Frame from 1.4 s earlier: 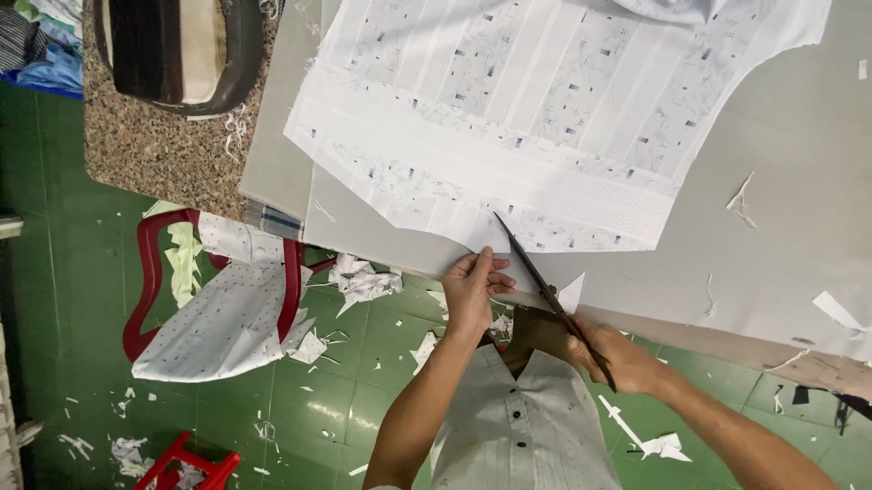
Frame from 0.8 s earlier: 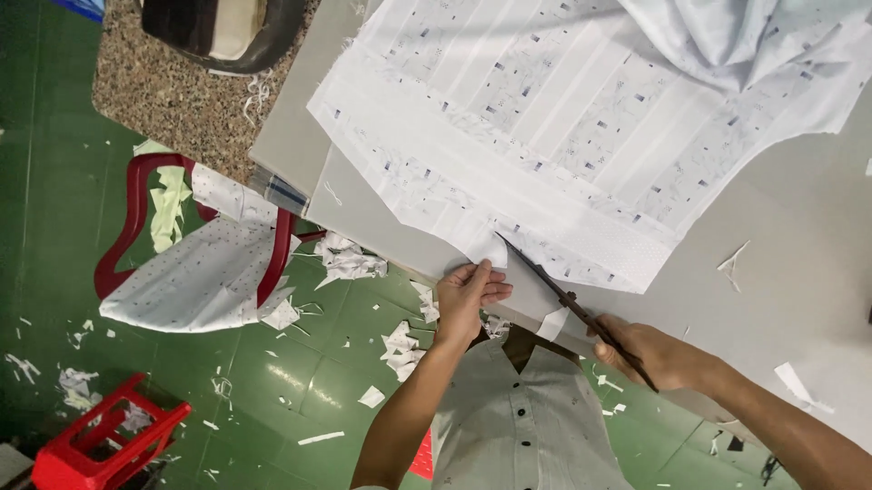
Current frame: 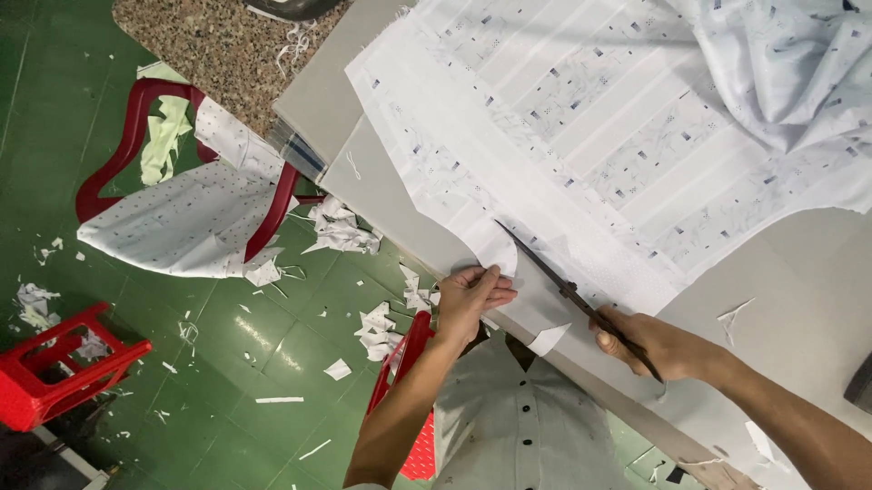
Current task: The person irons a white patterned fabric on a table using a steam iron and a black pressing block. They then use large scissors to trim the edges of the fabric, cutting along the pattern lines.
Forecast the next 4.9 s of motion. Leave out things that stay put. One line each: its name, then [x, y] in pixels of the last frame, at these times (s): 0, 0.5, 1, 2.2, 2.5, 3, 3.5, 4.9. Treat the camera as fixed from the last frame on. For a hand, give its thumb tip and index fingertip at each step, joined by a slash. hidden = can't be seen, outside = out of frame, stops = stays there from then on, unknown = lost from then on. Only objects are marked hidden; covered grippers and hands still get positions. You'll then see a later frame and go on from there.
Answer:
large black scissors: [570, 291] [557, 272] [551, 261] [553, 227] [552, 216] [573, 221] [721, 235] [337, 243]
curved white fabric offcut: [490, 244] [484, 237] [480, 235] [474, 231] [472, 229] [472, 227] [483, 217] [483, 217]
left hand: [498, 267]/[502, 278] [497, 264]/[501, 276] [497, 262]/[501, 275] [496, 267]/[504, 270] [496, 266]/[503, 268] [496, 266]/[503, 271] [448, 204]/[447, 187] [384, 143]/[427, 96]
right hand: [587, 319]/[611, 347] [574, 303]/[598, 325] [569, 288]/[591, 311] [589, 259]/[619, 268] [590, 243]/[621, 253] [617, 265]/[637, 258] [668, 274]/[704, 273] [291, 260]/[289, 247]

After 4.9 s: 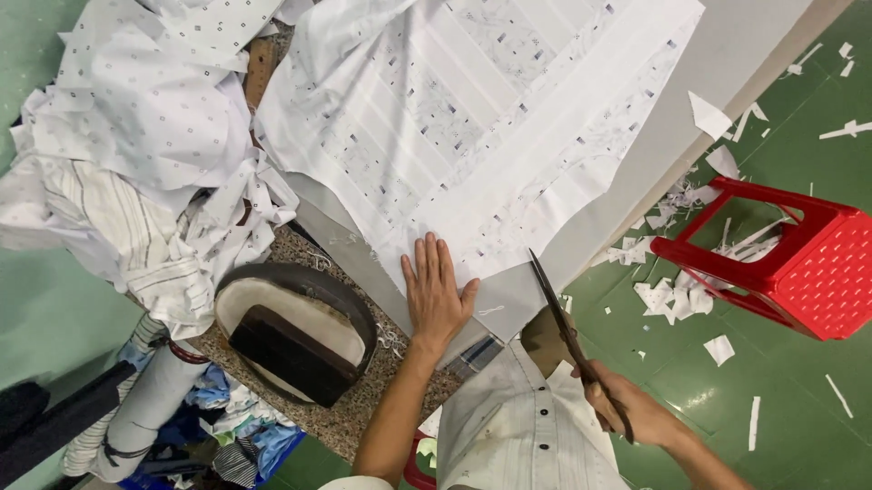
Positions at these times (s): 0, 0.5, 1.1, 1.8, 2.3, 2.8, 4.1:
large black scissors: [568, 336] [553, 328] [544, 324] [522, 320] [508, 312] [614, 290] outside
curved white fabric offcut: [571, 199] [571, 199] [571, 199] [571, 199] [571, 199] [571, 199] [540, 233]
left hand: [478, 281]/[441, 239] [477, 279]/[439, 238] [476, 279]/[440, 240] [475, 282]/[435, 242] [475, 283]/[434, 242] [473, 281]/[432, 242] [530, 262]/[524, 250]
right hand: [584, 384]/[568, 382] [561, 373]/[552, 374] [549, 368]/[541, 371] [514, 365]/[508, 357] [490, 354]/[488, 366] [581, 320]/[576, 305] outside

